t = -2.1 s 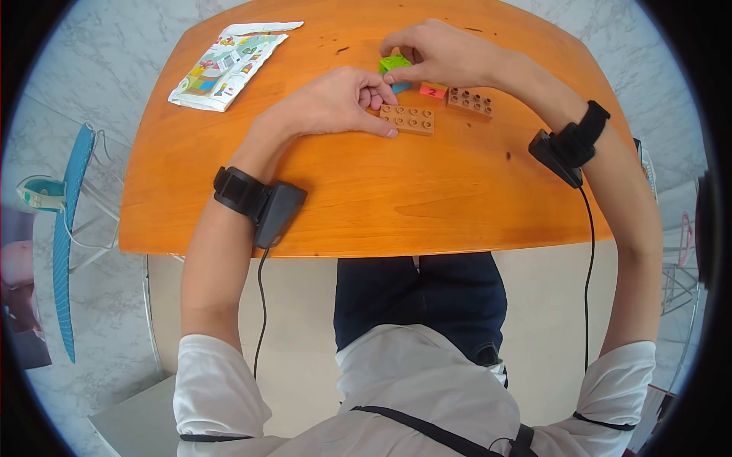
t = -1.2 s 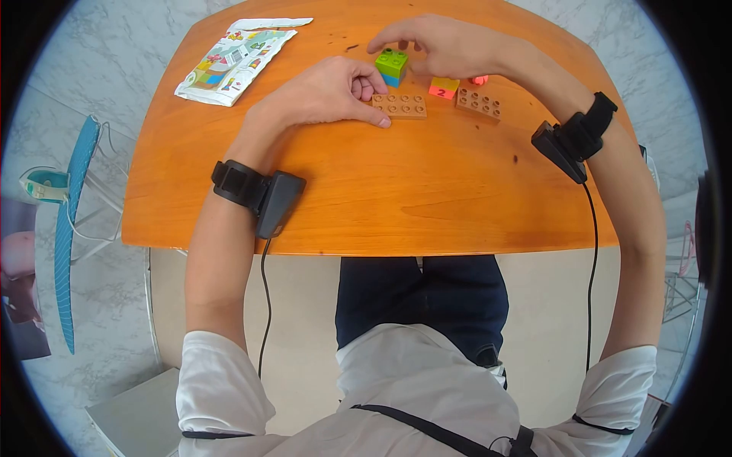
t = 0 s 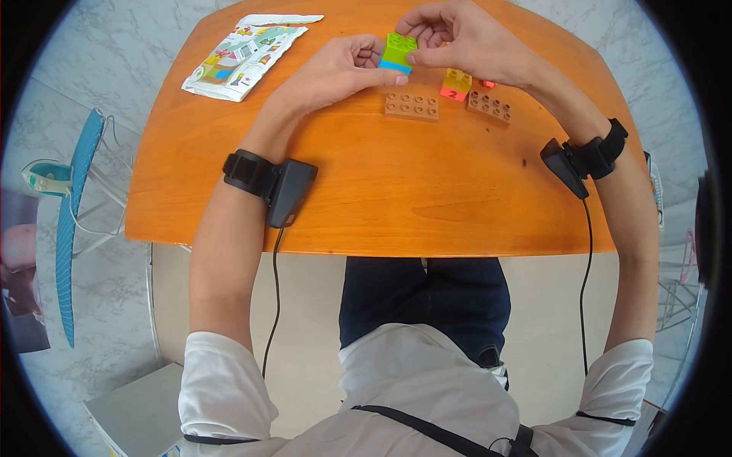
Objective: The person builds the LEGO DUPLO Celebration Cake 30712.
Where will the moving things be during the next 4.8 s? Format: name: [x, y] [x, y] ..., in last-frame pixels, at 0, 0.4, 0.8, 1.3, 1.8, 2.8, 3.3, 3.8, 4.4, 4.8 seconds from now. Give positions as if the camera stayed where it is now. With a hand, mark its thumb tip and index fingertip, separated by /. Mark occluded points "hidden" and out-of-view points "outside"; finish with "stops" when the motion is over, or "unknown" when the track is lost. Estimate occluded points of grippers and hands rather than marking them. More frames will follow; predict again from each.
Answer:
lime green brick: [399, 49] [444, 20] [413, 57] [416, 53] [420, 49] [406, 31] [404, 88] [400, 95] stops
blue brick: [395, 67] [374, 36] [385, 66] [361, 49] stops
yellow brick: [457, 80] [457, 80] [457, 80] [427, 51] [460, 56] [418, 60] stops
coral brick with number 2: [453, 94] [453, 94] [453, 94] [413, 69] [412, 65] [386, 69] [388, 61] stops
left hand: [410, 78]/[398, 62] [388, 51]/[379, 40] [390, 76]/[376, 57] [426, 93]/[421, 64] [416, 80]/[414, 54] [396, 81]/[384, 61] [393, 121]/[384, 102] [392, 122]/[392, 95] [391, 117]/[381, 100] [389, 119]/[381, 102]
right hand: [414, 56]/[409, 41] [455, 19]/outside [420, 53]/[402, 16] [430, 68]/[423, 37] [469, 68]/[454, 44] [415, 32]/[417, 21] [418, 92]/[417, 78] [427, 112]/[408, 88] [455, 57]/[435, 39] [437, 52]/[436, 34]

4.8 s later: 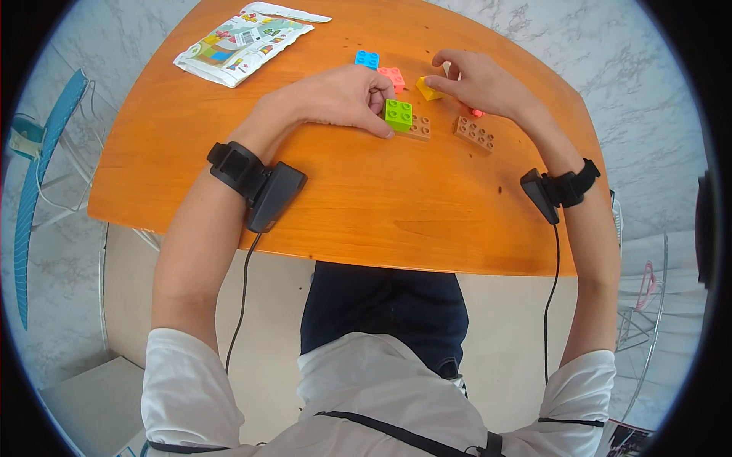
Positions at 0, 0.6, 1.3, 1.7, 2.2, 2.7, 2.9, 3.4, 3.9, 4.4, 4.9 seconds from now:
blue brick: [367, 59] [367, 59] [367, 59] [367, 59] [367, 59] [367, 59] [367, 59] [367, 59] [367, 59] [382, 47] [445, 109]
yellow brick: [428, 88] [428, 120] [432, 122] [433, 117] [437, 118] [434, 128] [435, 130] [433, 131] [424, 127] stops
brown 2x4 plate: [408, 127] [408, 127] [408, 127] [413, 133] [414, 138] [409, 139] stops
right hand: [439, 77]/[441, 60] [441, 131]/[420, 108] [445, 135]/[432, 112] [444, 121]/[435, 105] [435, 123]/[443, 117] [432, 140]/[434, 122] [443, 143]/[435, 122] [444, 145]/[437, 127] [392, 65]/[372, 25] [397, 48]/[381, 26] [461, 134]/[437, 122]

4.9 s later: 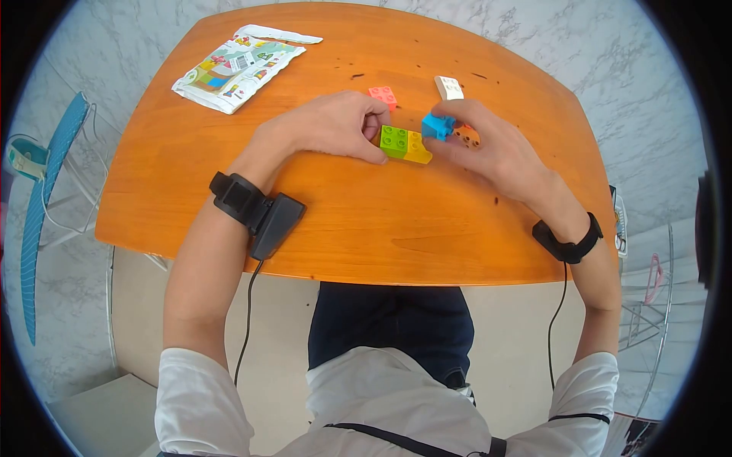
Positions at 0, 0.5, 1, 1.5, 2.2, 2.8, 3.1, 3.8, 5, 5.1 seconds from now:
lime green brick: [393, 141] [393, 141] [393, 141] [393, 141] [393, 141] [393, 141] [393, 141] [393, 141] [395, 118] [402, 122]
blue brick: [437, 127] [399, 131] [395, 132] [391, 130] [391, 130] [391, 130] [391, 130] [391, 130] [393, 102] [397, 104]
yellow brick: [419, 147] [419, 147] [419, 147] [419, 147] [419, 147] [419, 147] [419, 147] [419, 147] [420, 128] [427, 126]
coral brick with number 2: [383, 96] [383, 96] [383, 96] [383, 96] [410, 104] [428, 108] [435, 116] [417, 139] [410, 114] [415, 111]
brown 2x4 plate: [402, 164] [402, 164] [402, 164] [402, 164] [402, 164] [402, 164] hidden hidden [404, 131] [410, 131]
left hand: [377, 157]/[369, 139] [378, 158]/[366, 136] [376, 155]/[375, 135] [375, 156]/[365, 135] [372, 159]/[369, 139] [377, 157]/[367, 136] [380, 156]/[361, 134] [373, 154]/[370, 134] [388, 125]/[386, 106] [388, 126]/[386, 107]
right hand: [454, 151]/[429, 141] [411, 141]/[405, 122] [417, 161]/[400, 123] [423, 111]/[411, 84] [412, 112]/[405, 90] [433, 117]/[421, 91] [441, 132]/[440, 105] [434, 169]/[417, 118] [482, 102]/[483, 97] [493, 133]/[495, 120]

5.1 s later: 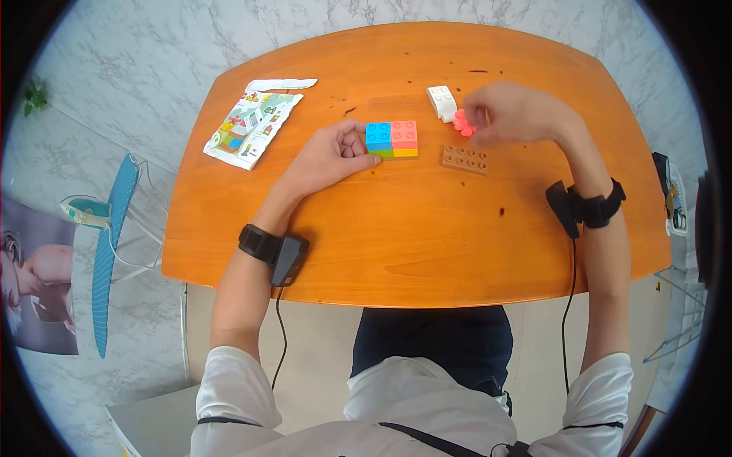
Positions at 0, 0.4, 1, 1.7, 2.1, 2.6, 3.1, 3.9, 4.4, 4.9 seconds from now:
lime green brick: [382, 153] [388, 157] [394, 159] [392, 160] [395, 160] [396, 161] [398, 160] [397, 161] [385, 142] [379, 141]
blue brick: [379, 135] [385, 139] [391, 152] [393, 153] [392, 153] [392, 153] [394, 151] [394, 153] [381, 133] [377, 133]
yellow brick: [405, 152] [412, 154] [418, 158] [415, 159] [416, 159] [418, 160] [418, 159] [417, 159] [404, 139] [402, 139]
coral brick with number 2: [404, 134] [410, 137] [417, 150] [414, 152] [415, 151] [418, 151] [419, 150] [417, 151] [405, 130] [401, 130]
brown 2x4 plate: [465, 159] [459, 123] [403, 135] [400, 136] [400, 135] [403, 135] [401, 136] [401, 136] [391, 118] [387, 119]
coral flower piece: [464, 122] [464, 122] [464, 122] [464, 122] [461, 120] [449, 103] [399, 124] [406, 125] [389, 106] [385, 107]
left hand: [377, 157]/[375, 138] [381, 163]/[376, 147] [385, 164]/[377, 147] [384, 151]/[383, 126] [381, 157]/[382, 131] [381, 158]/[381, 131] [385, 160]/[384, 131] [387, 161]/[386, 132] [379, 139]/[369, 117] [315, 100]/[317, 91]
right hand: [482, 138]/[484, 122] [478, 129]/[478, 114] [437, 153]/[423, 133] [475, 74]/[468, 52] [462, 126]/[455, 103] [453, 106]/[451, 92] [407, 133]/[404, 117] [413, 128]/[400, 111] [448, 109]/[440, 90] [461, 112]/[459, 100]

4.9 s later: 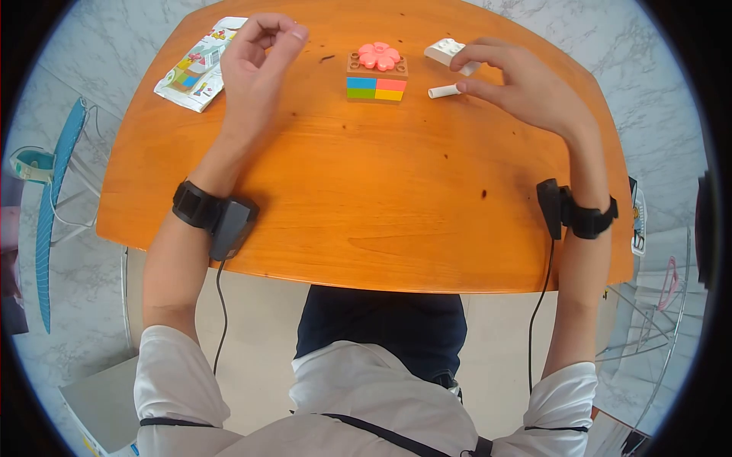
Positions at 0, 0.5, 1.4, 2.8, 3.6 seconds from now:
white curved brick: [451, 55] [427, 130] [427, 129] [432, 132] [442, 108]
white toy candle with yellow flame: [447, 90] [447, 90] [446, 108] [442, 114] [455, 85]
left hand: [300, 30]/[304, 22] [377, 145]/[400, 115] [377, 153]/[405, 124] [368, 132]/[370, 128] [337, 89]/[345, 69]
right hand: [464, 80]/[462, 68] [480, 114]/[466, 96] [455, 97]/[451, 86] [449, 113]/[441, 108] [531, 153]/[520, 110]

